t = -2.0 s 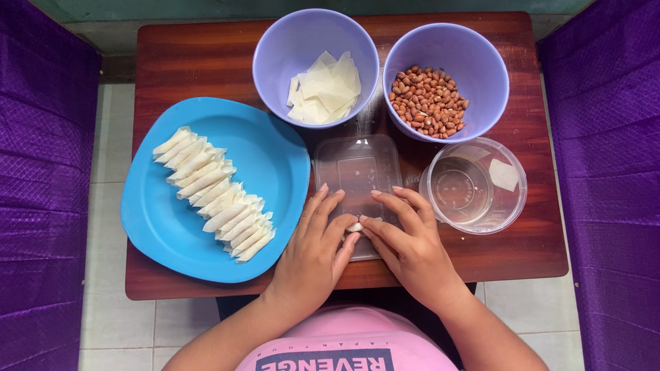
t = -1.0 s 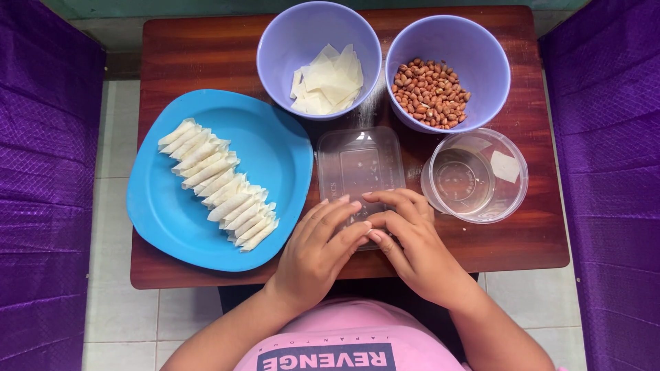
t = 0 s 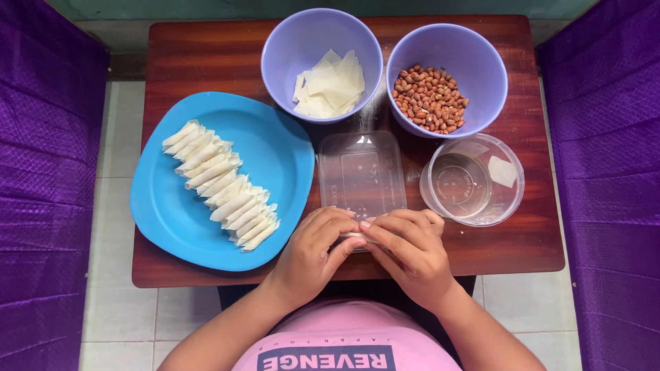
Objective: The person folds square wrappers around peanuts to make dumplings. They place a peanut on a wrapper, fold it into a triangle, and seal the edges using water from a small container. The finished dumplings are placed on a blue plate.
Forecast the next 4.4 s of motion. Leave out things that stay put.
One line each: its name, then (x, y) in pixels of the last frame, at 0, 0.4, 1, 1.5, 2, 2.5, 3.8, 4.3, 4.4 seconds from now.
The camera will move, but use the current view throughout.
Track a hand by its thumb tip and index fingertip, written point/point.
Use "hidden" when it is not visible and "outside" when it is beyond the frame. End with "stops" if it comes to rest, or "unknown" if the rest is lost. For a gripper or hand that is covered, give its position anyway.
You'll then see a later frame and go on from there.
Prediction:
small white rolled dumpling: (354, 235) (346, 242) (258, 264) (196, 195) (204, 189) (192, 172) hidden hidden hidden
left hand: (362, 240)/(362, 229) (360, 249)/(359, 236) (274, 263)/(265, 259) (206, 194)/(201, 194) (211, 189)/(201, 193) (189, 179)/(179, 164) (304, 86)/(312, 75) (289, 79)/(301, 81) (286, 72)/(298, 70)
right hand: (368, 240)/(364, 225) (365, 247)/(362, 238) (278, 261)/(269, 255) (214, 187)/(211, 185) (221, 187)/(220, 182) (301, 167)/(288, 157) (343, 97)/(344, 85) (335, 89)/(344, 84) (341, 87)/(354, 81)

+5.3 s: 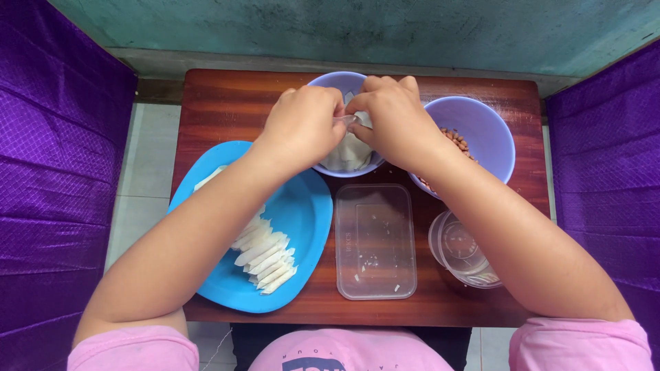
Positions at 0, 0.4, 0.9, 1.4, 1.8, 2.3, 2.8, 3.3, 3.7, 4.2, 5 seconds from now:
white square dumpling wrapper: (345, 120) (340, 136) (373, 265) (385, 251) (383, 250) (395, 259) (395, 259) (395, 259) (395, 259) (381, 253) (372, 245)
left hand: (339, 124)/(334, 124) (336, 141)/(338, 135) (368, 282)/(373, 276) (369, 274)/(377, 255) (364, 270)/(377, 254) (396, 253)/(390, 247) (418, 137)/(420, 146) (420, 145)/(423, 153) (434, 162)/(433, 165) (366, 264)/(371, 251) (365, 261)/(360, 252)
right hand: (356, 131)/(355, 121) (370, 157)/(360, 115) (385, 266)/(379, 261) (388, 276)/(381, 259) (375, 285)/(376, 263) (429, 268)/(423, 252) (447, 165)/(442, 153) (439, 168)/(441, 159) (447, 171)/(458, 162) (387, 266)/(385, 265) (375, 264)/(371, 258)

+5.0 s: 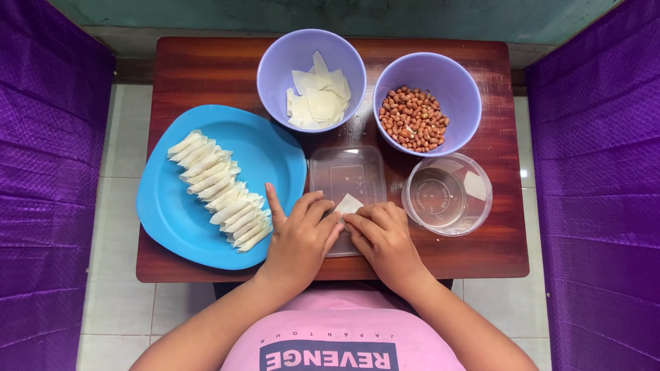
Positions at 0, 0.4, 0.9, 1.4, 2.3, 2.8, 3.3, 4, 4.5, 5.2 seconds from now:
white square dumpling wrapper: (348, 207) (348, 207) (349, 207) (348, 210) (349, 211) (351, 214) stops
left hand: (341, 223)/(337, 215) (341, 223)/(336, 217) (342, 221)/(338, 221) (343, 225)/(339, 224) (343, 225)/(343, 223) (346, 230)/(343, 219) (345, 230)/(343, 220) (349, 231)/(345, 226) (347, 233)/(344, 227) (346, 232)/(345, 216)

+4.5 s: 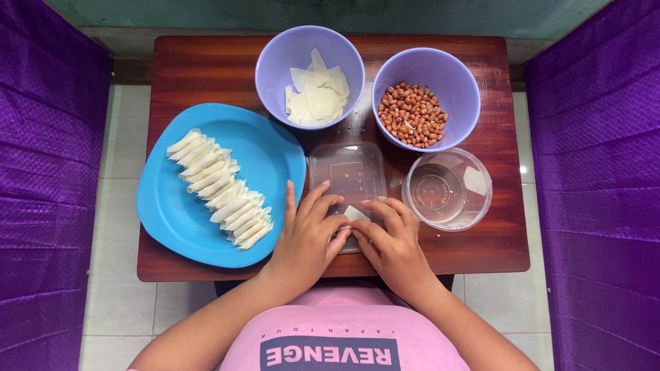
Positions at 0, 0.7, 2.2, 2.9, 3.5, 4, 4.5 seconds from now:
left hand: (348, 230)/(344, 225) (347, 230)/(346, 214) (350, 224)/(348, 220) (341, 226)/(348, 213) (330, 231)/(346, 214) (323, 231)/(346, 213) (350, 231)/(348, 223)

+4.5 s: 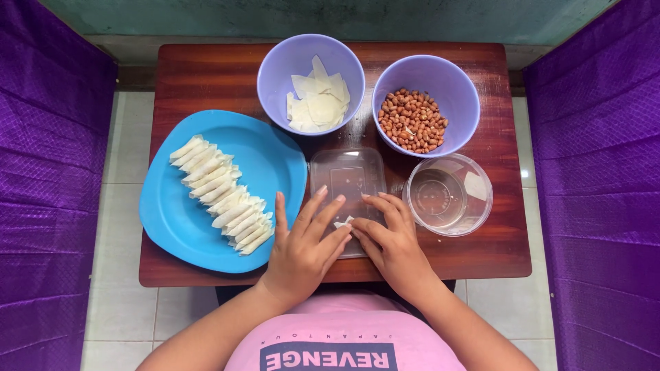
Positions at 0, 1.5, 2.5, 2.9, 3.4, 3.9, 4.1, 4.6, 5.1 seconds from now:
right hand: (356, 230)/(352, 223) (420, 225)/(440, 230) (367, 236)/(352, 221) (366, 234)/(350, 222) (370, 231)/(356, 223) (360, 230)/(354, 218) (358, 229)/(354, 223) (356, 225)/(353, 219) (354, 224)/(353, 217)

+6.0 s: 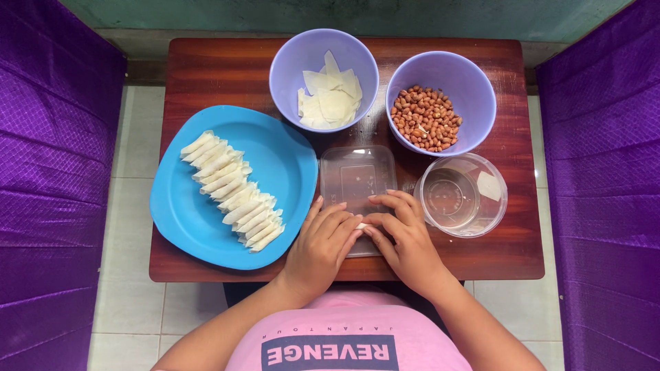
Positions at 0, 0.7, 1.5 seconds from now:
white square dumpling wrapper: (361, 226) (350, 234) (354, 234)
left hand: (360, 231)/(360, 217) (362, 238)/(358, 233) (367, 242)/(363, 223)

